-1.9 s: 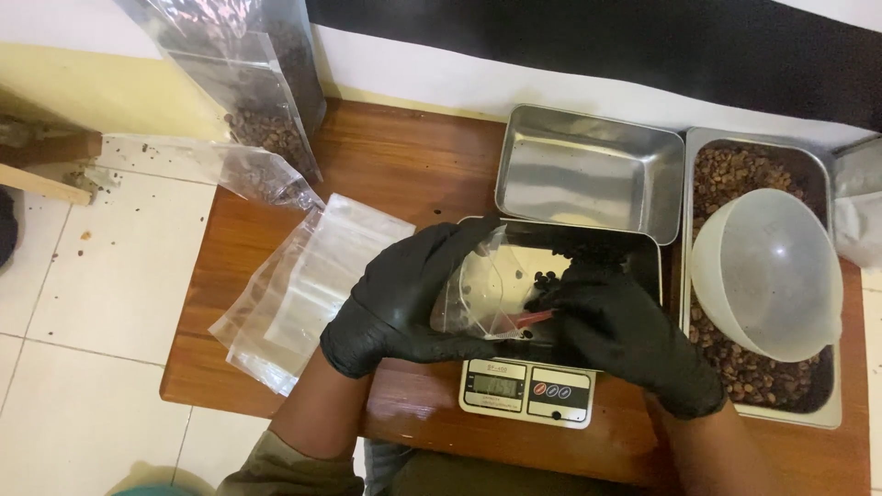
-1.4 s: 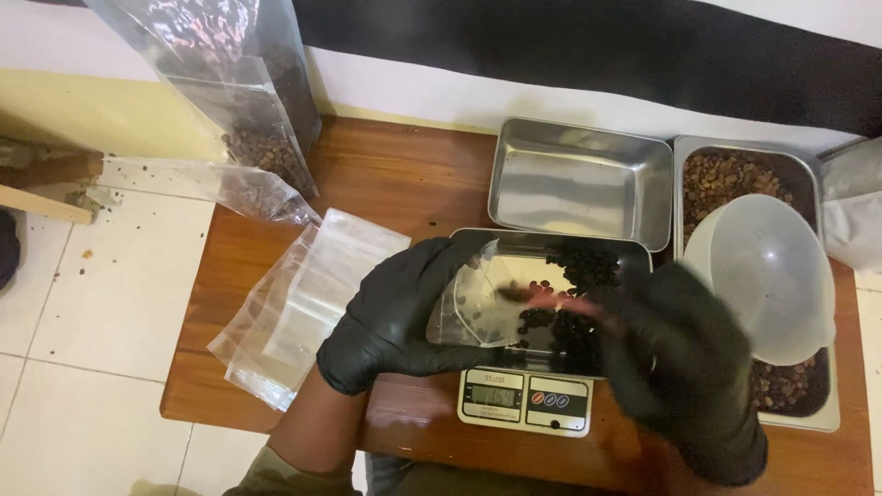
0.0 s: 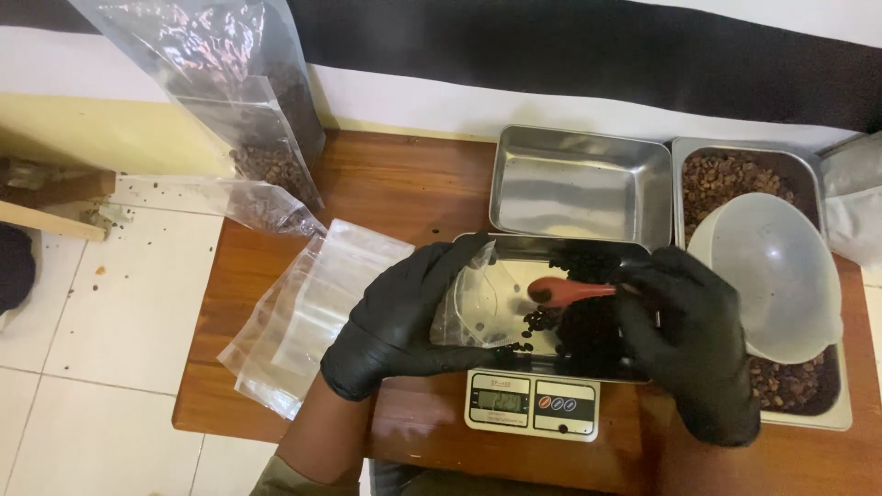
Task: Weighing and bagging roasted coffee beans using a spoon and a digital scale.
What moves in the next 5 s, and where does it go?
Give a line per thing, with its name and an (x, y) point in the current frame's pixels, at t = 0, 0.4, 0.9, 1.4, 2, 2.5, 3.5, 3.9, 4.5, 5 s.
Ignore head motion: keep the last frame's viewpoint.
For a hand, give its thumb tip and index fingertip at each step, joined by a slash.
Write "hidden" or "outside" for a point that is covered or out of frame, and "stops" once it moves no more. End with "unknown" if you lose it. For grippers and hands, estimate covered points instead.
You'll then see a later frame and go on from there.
red plastic spoon: (572, 291) (568, 273) (523, 322) (547, 319) (572, 259) (505, 280) (565, 294) (541, 283) (538, 313) (536, 333)
right hand: (628, 294)/(610, 278) (618, 292)/(605, 274) (549, 326)/(542, 308) (596, 321)/(583, 316) (617, 290)/(603, 267) (541, 308)/(524, 283) (626, 295)/(607, 282) (622, 300)/(604, 300) (549, 342)/(525, 328) (586, 321)/(557, 310)

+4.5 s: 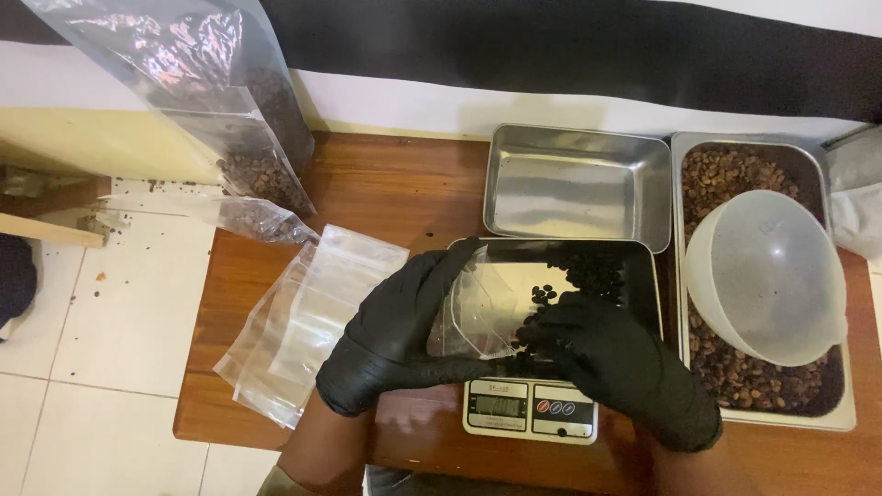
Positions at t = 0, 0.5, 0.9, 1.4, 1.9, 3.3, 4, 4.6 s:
red plastic spoon: (532, 323) (531, 342) (558, 291) (515, 304) (557, 339) (563, 310) (566, 326) (559, 289)
right hand: (545, 350)/(520, 335) (581, 330)/(551, 319) (642, 308)/(622, 316) (558, 317)/(561, 296) (606, 327)/(577, 318) (631, 315)/(616, 311) (615, 310)/(597, 305) (610, 308)/(600, 289)

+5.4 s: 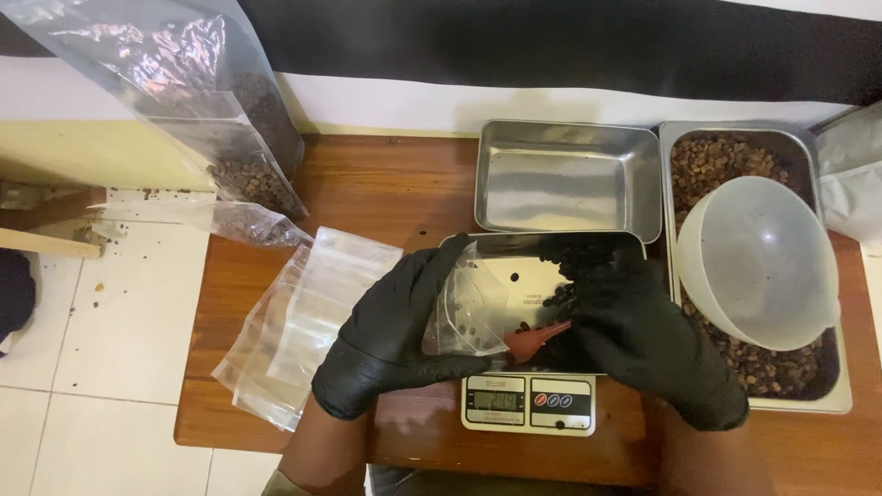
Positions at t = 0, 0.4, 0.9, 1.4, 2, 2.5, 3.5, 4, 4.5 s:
red plastic spoon: (535, 339) (559, 288) (604, 249) (601, 306) (591, 288) (600, 317) (559, 316) (534, 316) (518, 287)
small clear plastic bag: (463, 309) (465, 308) (466, 313) (462, 327) (447, 321) stops
steel tray of dark roasted beans: (542, 303) (542, 303) (542, 303) (540, 304) (518, 303) stops
left hand: (493, 374)/(468, 236) (490, 366)/(463, 240) (489, 369)/(470, 245) (481, 385)/(472, 259) (476, 374)/(461, 252) (477, 380)/(463, 253) (481, 386)/(457, 249) (473, 377)/(457, 254) (474, 376)/(454, 252)
right hand: (565, 322)/(561, 307) (620, 292)/(603, 291) (665, 288)/(637, 254) (638, 321)/(632, 302) (630, 312)/(606, 283) (646, 313)/(628, 313) (504, 336)/(504, 323) (580, 307)/(555, 290) (588, 295)/(575, 281)

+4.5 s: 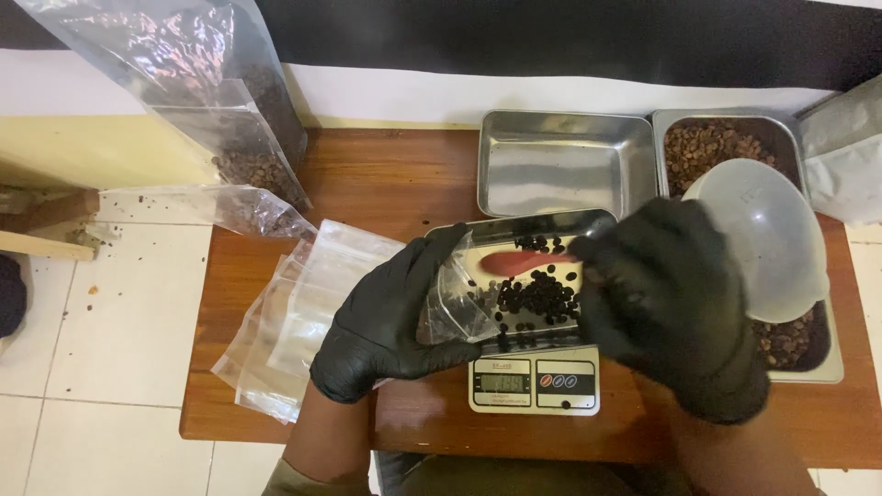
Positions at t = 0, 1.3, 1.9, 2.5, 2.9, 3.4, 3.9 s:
red plastic spoon: (526, 260) (509, 322) (517, 276) (516, 286) (516, 323) (556, 280) (540, 246)
right hand: (593, 266)/(582, 251) (532, 315)/(527, 318) (561, 280)/(552, 266) (549, 299)/(561, 292) (536, 325)/(536, 317) (605, 273)/(584, 261) (571, 252)/(545, 223)

